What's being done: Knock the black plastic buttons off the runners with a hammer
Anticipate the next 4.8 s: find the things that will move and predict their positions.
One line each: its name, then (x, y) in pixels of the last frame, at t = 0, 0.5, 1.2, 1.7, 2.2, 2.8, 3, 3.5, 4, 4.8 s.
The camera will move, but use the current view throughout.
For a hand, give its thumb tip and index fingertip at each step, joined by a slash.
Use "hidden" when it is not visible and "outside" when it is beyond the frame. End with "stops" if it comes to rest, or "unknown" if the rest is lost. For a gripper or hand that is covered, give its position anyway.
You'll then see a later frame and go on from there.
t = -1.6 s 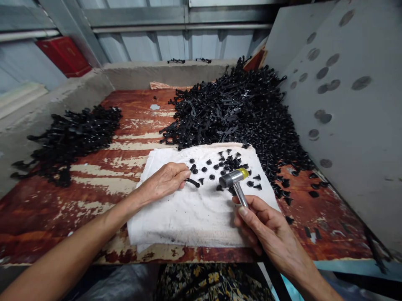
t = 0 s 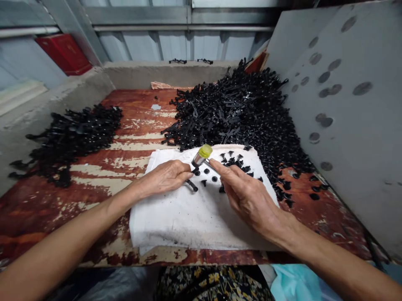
hammer with yellow-tipped head and black grip: (209, 163) (208, 165) (208, 164) (205, 167) (229, 170) (232, 198) (232, 198) (232, 199) (200, 162) (201, 164)
black plastic branched runner: (189, 181) (188, 180) (189, 180) (189, 180) (183, 171) (170, 171) stops
left hand: (192, 175)/(180, 181) (193, 174)/(180, 180) (191, 174)/(180, 181) (191, 175)/(181, 182) (185, 171)/(178, 179) (178, 165)/(173, 170) (178, 166)/(174, 170) (178, 166)/(174, 171) (178, 165)/(173, 171) (180, 168)/(174, 173)
right hand: (229, 181)/(209, 162) (231, 181)/(209, 161) (230, 180)/(207, 161) (230, 182)/(207, 162) (230, 177)/(218, 159) (225, 187)/(220, 174) (226, 186)/(220, 174) (226, 187)/(220, 175) (218, 180)/(198, 158) (217, 182)/(199, 162)

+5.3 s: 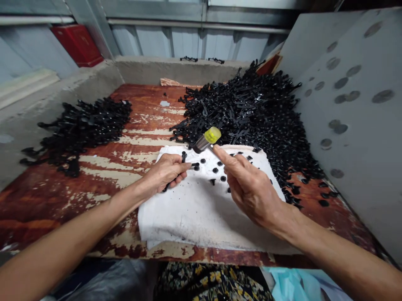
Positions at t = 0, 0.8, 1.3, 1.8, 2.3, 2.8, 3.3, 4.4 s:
hammer with yellow-tipped head and black grip: (215, 149) (217, 150) (215, 186) (219, 185) (229, 180) (225, 179) (246, 182) (250, 199)
black plastic branched runner: (181, 169) (182, 170) (189, 166) (198, 191) (191, 197) (197, 196) (189, 172) (190, 171)
left hand: (190, 164)/(185, 170) (190, 165)/(184, 171) (188, 146)/(193, 140) (189, 184)/(195, 181) (215, 186)/(202, 188) (219, 186)/(202, 193) (201, 163)/(198, 169) (206, 161)/(198, 166)
right hand: (230, 174)/(210, 151) (231, 179)/(210, 156) (195, 177)/(202, 177) (205, 186)/(212, 186) (212, 171)/(216, 177) (213, 176)/(210, 171) (233, 175)/(232, 171) (239, 193)/(237, 191)

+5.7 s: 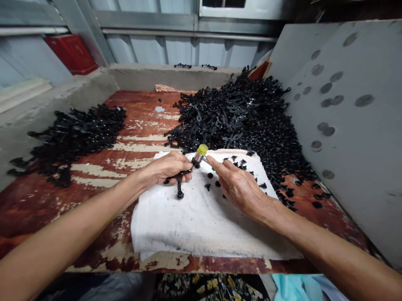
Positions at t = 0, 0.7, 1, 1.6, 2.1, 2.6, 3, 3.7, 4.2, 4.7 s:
hammer with yellow-tipped head and black grip: (208, 161) (216, 146) (210, 152) (227, 181) (235, 189) (227, 195) (229, 194) (243, 198) (249, 211) (248, 211)
black plastic branched runner: (180, 176) (179, 177) (178, 177) (205, 191) (196, 193) (194, 204) (184, 197) (190, 187) (192, 184) (192, 184)
left hand: (194, 167)/(191, 171) (192, 169)/(189, 172) (191, 169)/(189, 173) (206, 189)/(203, 188) (178, 173)/(169, 175) (211, 203)/(203, 203) (199, 190)/(190, 188) (200, 181)/(194, 177) (203, 178)/(197, 178) (203, 178)/(197, 179)
right hand: (225, 175)/(207, 156) (228, 170)/(210, 149) (226, 175)/(209, 154) (212, 179)/(216, 178) (219, 182)/(222, 178) (213, 191)/(214, 189) (219, 187)/(219, 188) (228, 188)/(230, 189) (237, 205)/(237, 205) (237, 206)/(237, 206)

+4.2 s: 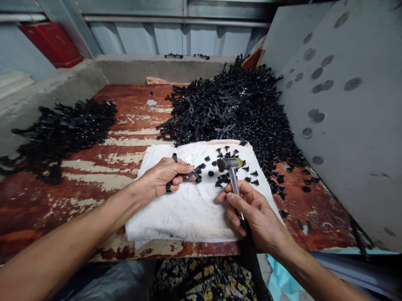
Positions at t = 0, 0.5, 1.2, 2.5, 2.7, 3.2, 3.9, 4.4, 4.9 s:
hammer with yellow-tipped head and black grip: (237, 196) (237, 197) (237, 196) (237, 196) (237, 196) (230, 190) (212, 170) (213, 164) (210, 169)
right hand: (226, 192)/(227, 193) (226, 192)/(227, 193) (226, 192)/(226, 193) (226, 193)/(227, 194) (227, 193)/(227, 194) (228, 190)/(218, 180) (232, 190)/(211, 167) (235, 184)/(213, 160) (232, 185)/(212, 164)

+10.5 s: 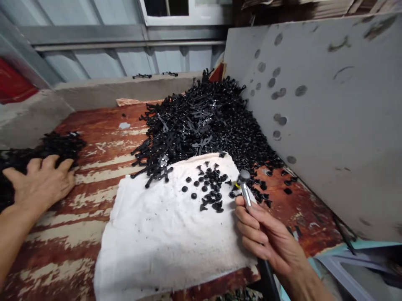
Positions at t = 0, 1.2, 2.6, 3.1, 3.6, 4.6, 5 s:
hammer with yellow-tipped head and black grip: (250, 209) (260, 219) stops
bunch of loose black plastic buttons: (211, 186) (211, 186) (214, 184) (217, 187) (216, 193) stops
right hand: (250, 209)/(240, 203) (256, 215)/(247, 207) stops

